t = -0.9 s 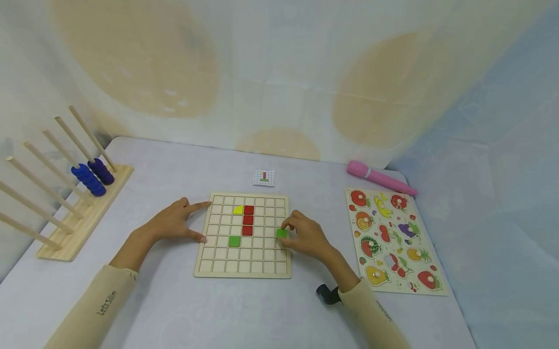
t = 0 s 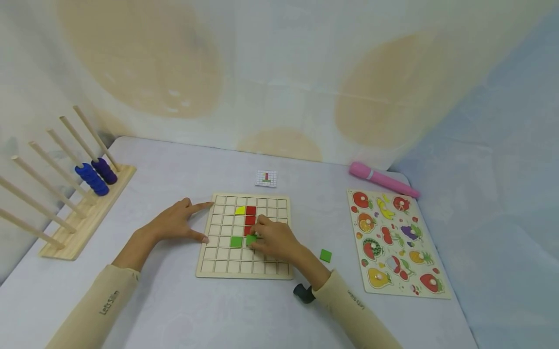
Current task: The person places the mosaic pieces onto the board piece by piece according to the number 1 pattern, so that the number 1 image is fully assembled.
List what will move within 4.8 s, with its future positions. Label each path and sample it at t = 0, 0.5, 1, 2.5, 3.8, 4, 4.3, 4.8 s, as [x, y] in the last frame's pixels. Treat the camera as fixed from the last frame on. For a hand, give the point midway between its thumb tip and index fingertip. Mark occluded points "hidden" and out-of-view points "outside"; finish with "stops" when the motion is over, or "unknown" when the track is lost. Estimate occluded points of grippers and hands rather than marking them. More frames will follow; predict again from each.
green square mosaic tile: [326, 256] [326, 256] [326, 256] [327, 253] [311, 247] [302, 244] [289, 242] [269, 240]
right hand: [251, 242] [249, 244] [263, 243] [319, 253] [308, 249] [300, 247] [287, 245] [267, 242]

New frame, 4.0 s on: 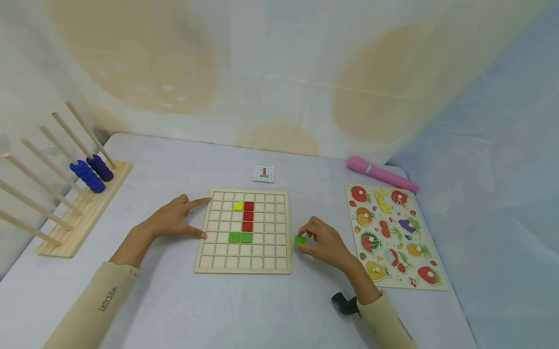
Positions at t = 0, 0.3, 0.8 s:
green square mosaic tile: [300, 239] [287, 238] [267, 235]
right hand: [298, 242] [285, 241] [265, 238]

